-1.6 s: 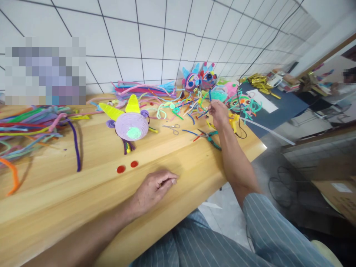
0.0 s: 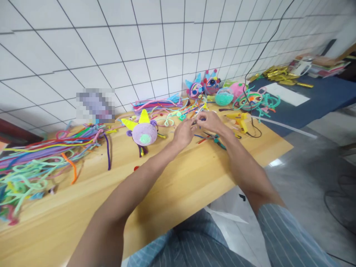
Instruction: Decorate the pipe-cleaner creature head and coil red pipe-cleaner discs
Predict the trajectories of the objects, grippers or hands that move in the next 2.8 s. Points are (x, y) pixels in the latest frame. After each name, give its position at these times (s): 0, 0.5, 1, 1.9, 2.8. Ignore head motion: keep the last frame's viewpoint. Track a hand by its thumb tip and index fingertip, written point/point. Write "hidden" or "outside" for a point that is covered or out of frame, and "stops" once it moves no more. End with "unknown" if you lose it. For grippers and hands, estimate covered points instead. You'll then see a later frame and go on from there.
short blue pipe cleaner: (195, 120) (197, 112) (184, 92) (187, 102) (175, 131)
tangle of pink, white and yellow pipe-cleaner scraps: (198, 112) (201, 108) (202, 110) (198, 107) (191, 117)
left hand: (194, 128)/(197, 122) (190, 117)/(193, 120) (183, 102)/(184, 107) (188, 114)/(187, 123) (175, 146)/(171, 154)
right hand: (199, 121)/(197, 123) (201, 115)/(201, 119) (203, 112)/(202, 106) (197, 114)/(192, 111) (193, 115)/(192, 113)

